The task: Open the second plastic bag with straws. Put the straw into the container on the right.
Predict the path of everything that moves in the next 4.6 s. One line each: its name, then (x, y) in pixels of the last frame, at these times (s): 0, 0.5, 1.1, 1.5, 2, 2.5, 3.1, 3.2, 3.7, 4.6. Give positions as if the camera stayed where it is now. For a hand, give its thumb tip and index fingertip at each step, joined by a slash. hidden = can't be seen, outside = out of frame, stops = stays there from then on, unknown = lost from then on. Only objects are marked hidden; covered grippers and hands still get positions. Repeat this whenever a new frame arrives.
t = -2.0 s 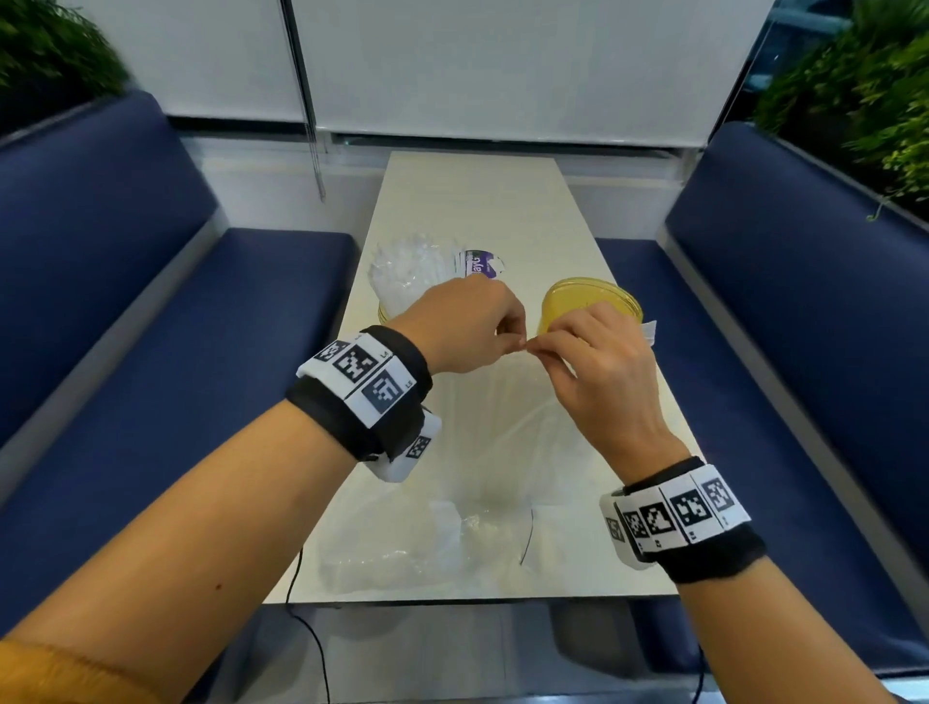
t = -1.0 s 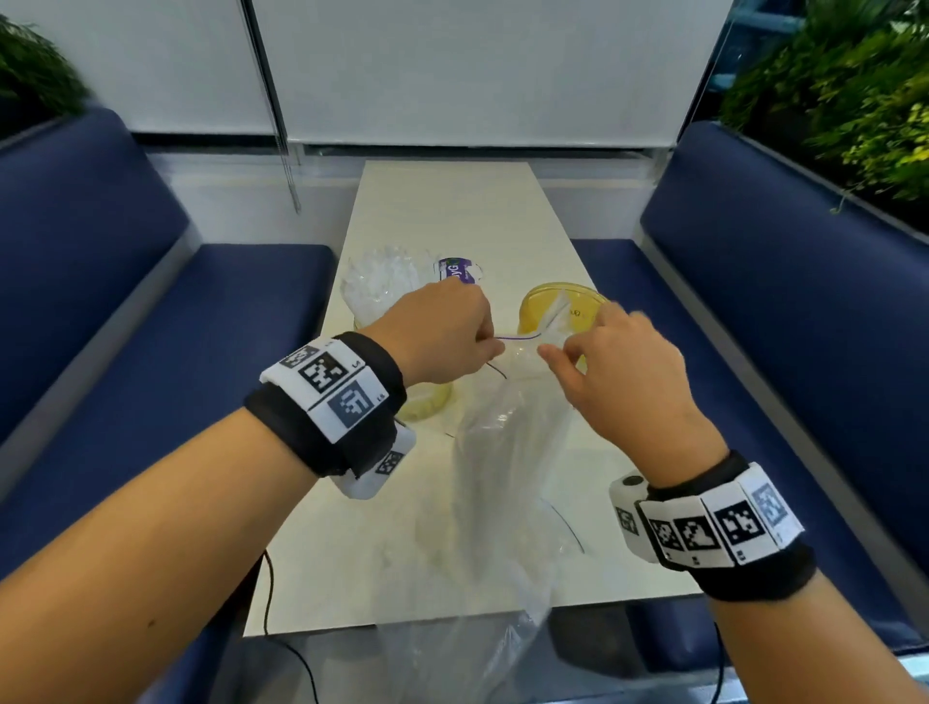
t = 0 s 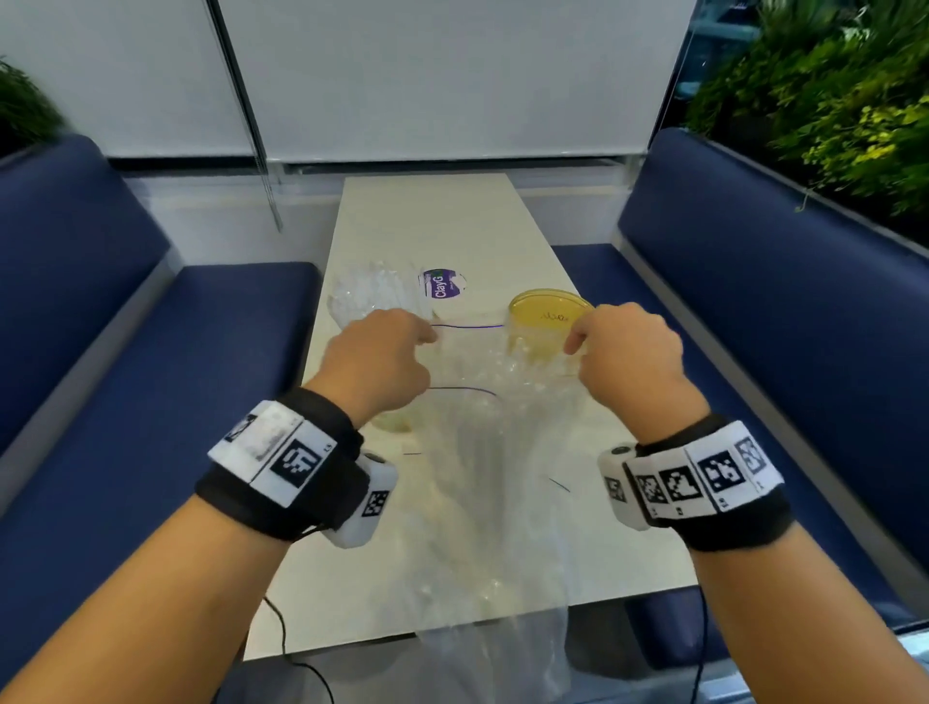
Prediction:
clear zip bag of straws: (493, 450) (494, 452) (484, 459) (484, 464) (487, 472) (480, 472) (473, 442) (472, 439) (480, 436) (484, 436)
bunch of clear wrapped straws: hidden hidden hidden hidden (407, 319) (407, 310) (596, 136) (604, 148) (623, 59) (616, 162)
left hand: (403, 362)/(440, 326) (432, 386)/(445, 331) (431, 387)/(434, 334) (467, 390)/(427, 336) (460, 342)/(445, 341) (457, 347)/(442, 341) (446, 382)/(412, 339) (440, 382)/(408, 340) (442, 369)/(420, 339) (429, 357)/(419, 336)
right hand: (604, 354)/(580, 347) (575, 331)/(571, 335) (424, 378)/(432, 362) (427, 339)/(432, 336) (370, 266)/(383, 254) (379, 296)/(387, 304) (588, 48)/(594, 71) (603, 74)/(605, 91) outside (603, 104)/(597, 128)

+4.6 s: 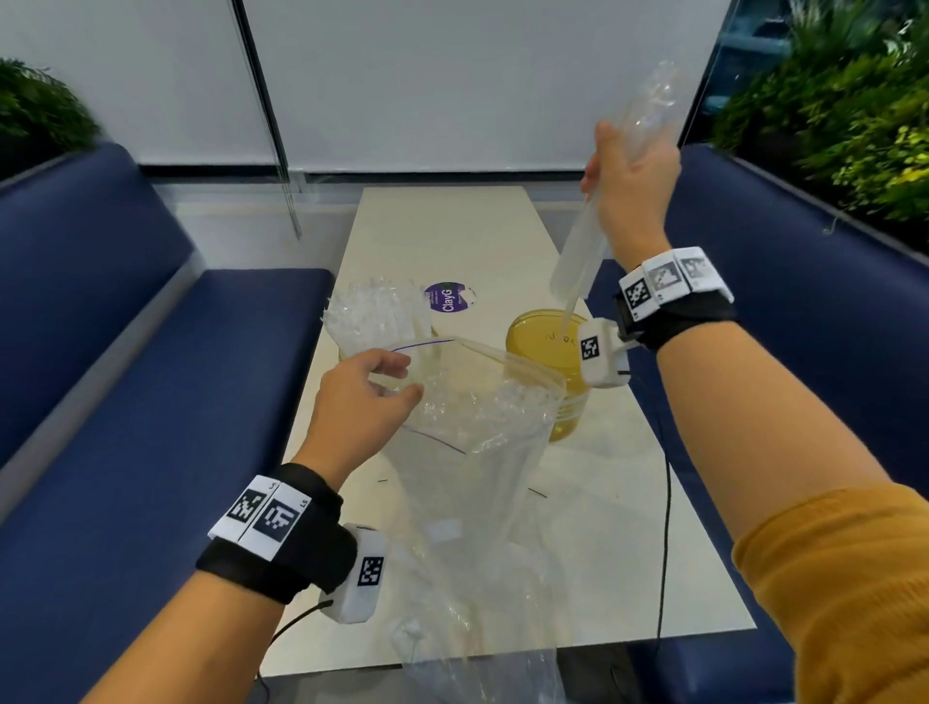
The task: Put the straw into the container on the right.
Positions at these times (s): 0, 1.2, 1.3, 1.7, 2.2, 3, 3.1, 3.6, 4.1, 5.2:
clear zip bag of straws: (472, 464) (478, 470) (478, 470) (461, 482) (462, 491) (461, 497) (455, 494) (445, 496) (468, 475) (481, 470)
bunch of clear wrapped straws: (613, 189) (540, 335) (540, 335) (540, 335) (540, 335) (540, 335) (540, 335) (540, 335) hidden hidden
bunch of clear wrapped straws: hidden hidden hidden hidden hidden (341, 364) (333, 359) (348, 326) (304, 186) (566, 318)
left hand: (419, 380)/(410, 357) (416, 385)/(425, 353) (410, 387)/(427, 351) (389, 396)/(424, 357) (408, 399)/(404, 348) (453, 390)/(429, 364) (444, 383)/(426, 347) (456, 393)/(431, 375) (453, 411)/(423, 368) (435, 406)/(420, 373)
right hand: (607, 126)/(602, 149) (551, 250)/(554, 283) (515, 234)/(522, 268) (394, 427)/(395, 376) (400, 405)/(407, 396) (348, 314)/(382, 310) (337, 330)/(385, 299) (365, 319)/(379, 287) (487, 85)/(506, 79) (550, 301)/(568, 287)

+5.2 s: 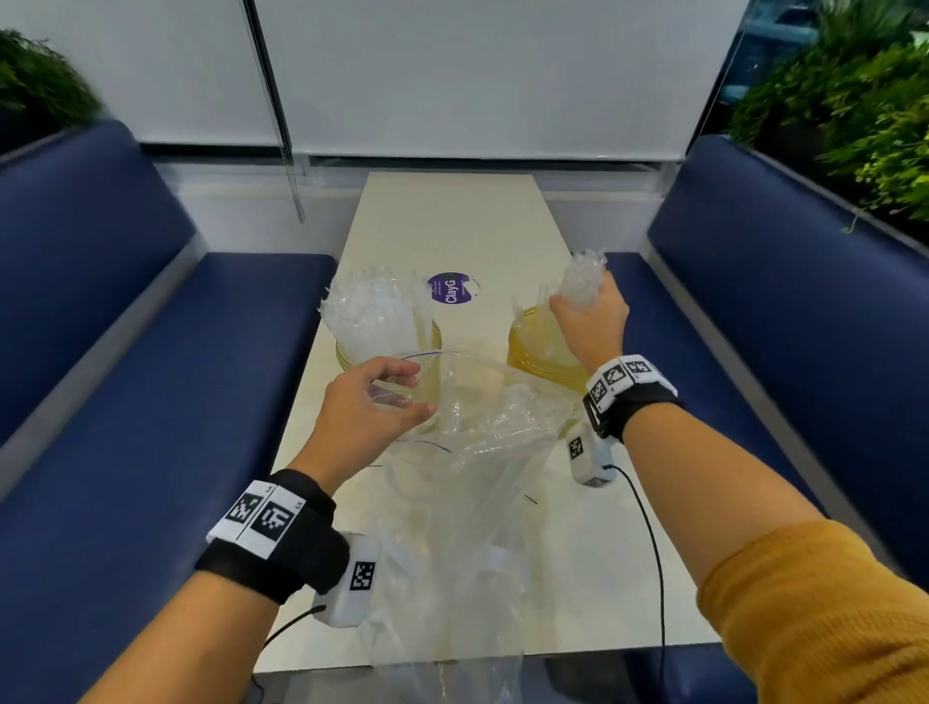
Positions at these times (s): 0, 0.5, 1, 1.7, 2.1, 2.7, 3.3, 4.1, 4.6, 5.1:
clear zip bag of straws: (479, 472) (478, 469) (475, 470) (475, 491) (466, 498) (471, 500) (487, 493) (492, 483) (470, 494) (502, 482)
bunch of clear wrapped straws: (573, 319) (559, 331) (542, 337) stops
bunch of clear wrapped straws: hidden hidden hidden hidden hidden hidden hidden (428, 350) (415, 325) (622, 107)
left hand: (434, 405)/(419, 369) (431, 403)/(416, 369) (415, 400)/(421, 360) (406, 416)/(435, 356) (407, 420)/(439, 365) (411, 423)/(436, 375) (480, 449)/(448, 368) (470, 373)/(466, 391) (455, 384)/(455, 377) (481, 398)/(463, 377)
right hand: (556, 297)/(576, 283) (555, 297)/(572, 280) (543, 259)/(546, 253) (472, 418)/(457, 411) (486, 471)/(468, 428) (493, 414)/(477, 414) (483, 383)/(469, 382) (375, 321)/(413, 322) (364, 314)/(374, 329) outside/(604, 54)

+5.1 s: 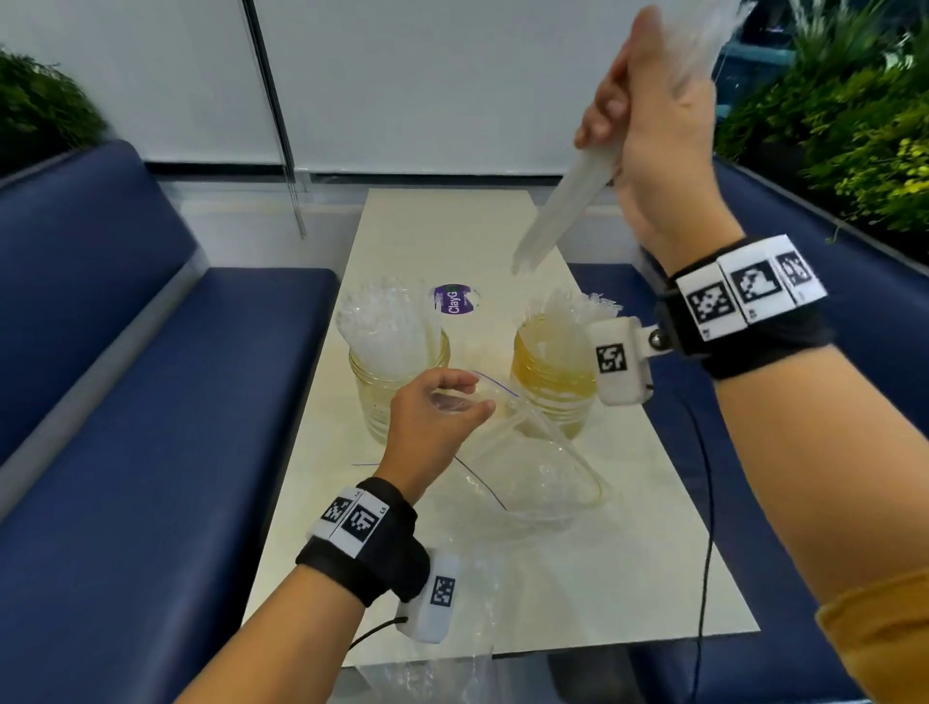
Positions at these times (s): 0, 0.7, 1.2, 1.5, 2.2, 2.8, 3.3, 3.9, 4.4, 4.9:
clear zip bag of straws: (515, 479) (501, 476) (508, 474) (496, 499) (493, 503) (491, 498) (515, 501) (511, 491) (508, 492) (525, 480)
bunch of clear wrapped straws: (624, 131) (573, 299) hidden hidden hidden hidden hidden hidden hidden hidden
bunch of clear wrapped straws: hidden hidden hidden hidden hidden hidden hidden (484, 365) (487, 330) (598, 228)
left hand: (494, 400)/(476, 380) (474, 397)/(461, 380) (458, 407)/(472, 368) (466, 413)/(493, 366) (475, 416)/(509, 375) (475, 420)/(506, 373) (548, 453)/(519, 385) (516, 385)/(505, 401) (513, 396)/(498, 403) (504, 406)/(492, 380)
right hand: (635, 33)/(608, 85) (559, 266)/(580, 236) (545, 302)/(557, 278) (480, 440)/(495, 450) (521, 461)/(519, 450) (529, 460)/(522, 443) (534, 411)/(533, 396) (426, 302)/(437, 313) (443, 286)/(454, 321) (580, 148)/(588, 161)

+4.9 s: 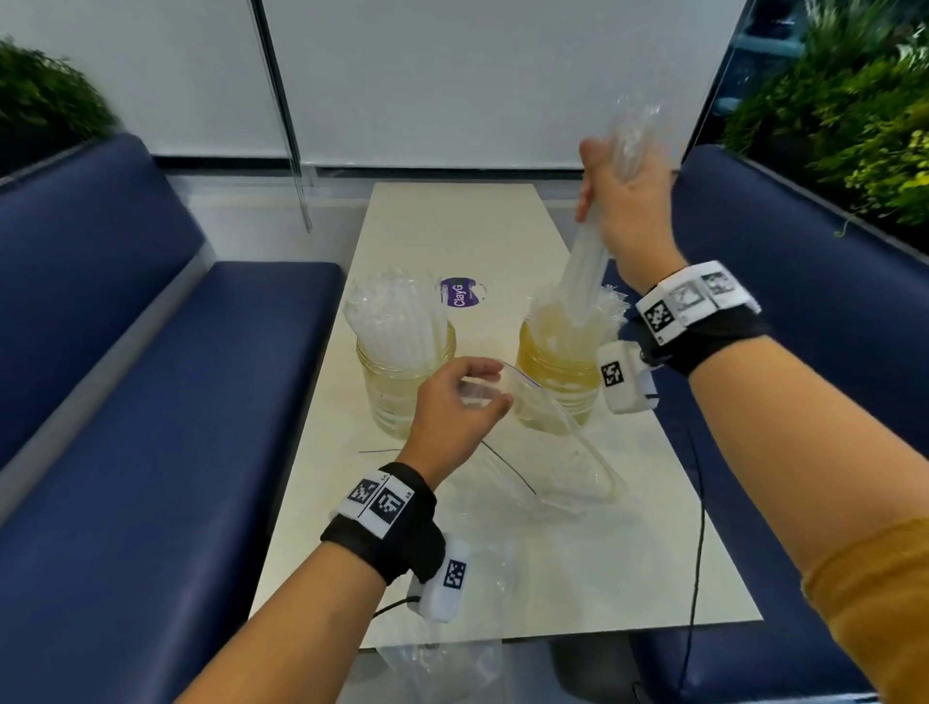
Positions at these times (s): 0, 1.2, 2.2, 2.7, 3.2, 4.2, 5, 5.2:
bunch of clear wrapped straws: hidden hidden hidden hidden (514, 347) (607, 120) (575, 290) (580, 284)
left hand: (509, 395)/(498, 369) (502, 373)/(502, 357) (488, 400)/(517, 356) (545, 439)/(527, 368) (531, 367)/(510, 389) (514, 392)/(497, 371) (499, 382)/(491, 364) (498, 382)/(490, 363)
right hand: (587, 137)/(595, 151) (565, 281)/(558, 280) (543, 440)/(521, 418) (542, 410)/(525, 386) (475, 258)/(490, 296) (582, 50)/(588, 66) (547, 280)/(571, 294) (553, 263)/(612, 185)

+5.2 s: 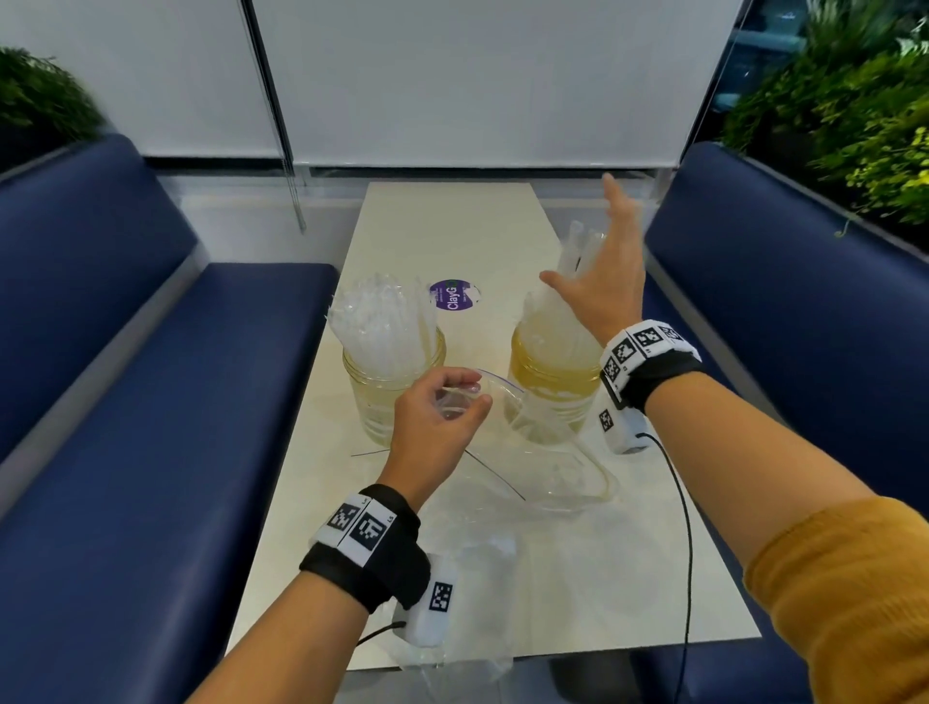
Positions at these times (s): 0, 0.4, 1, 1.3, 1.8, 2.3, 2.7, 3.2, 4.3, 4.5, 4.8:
clear zip bag of straws: (525, 472) (529, 475) (533, 481) (515, 489) (516, 495) (529, 494) (529, 489) (523, 483) (523, 477) stops
bunch of clear wrapped straws: hidden hidden hidden hidden hidden (513, 402) (497, 364) (541, 247) (599, 240) (601, 232) (571, 289)
left hand: (486, 394)/(478, 374) (494, 393)/(488, 375) (488, 427)/(512, 361) (486, 426)/(518, 360) (502, 426)/(512, 364) (542, 414)/(520, 388) (519, 381)/(503, 399) (515, 413)/(492, 392) (494, 408)/(483, 387) stops
right hand: (544, 269)/(604, 188) (536, 294)/(540, 307) (516, 346)/(550, 374) (511, 456)/(516, 437) (510, 455)/(516, 427) (491, 407)/(512, 385) (472, 305)/(495, 279) (523, 206)/(515, 224) (589, 199)/(590, 197) (587, 196)/(588, 187) (550, 274)/(555, 263)

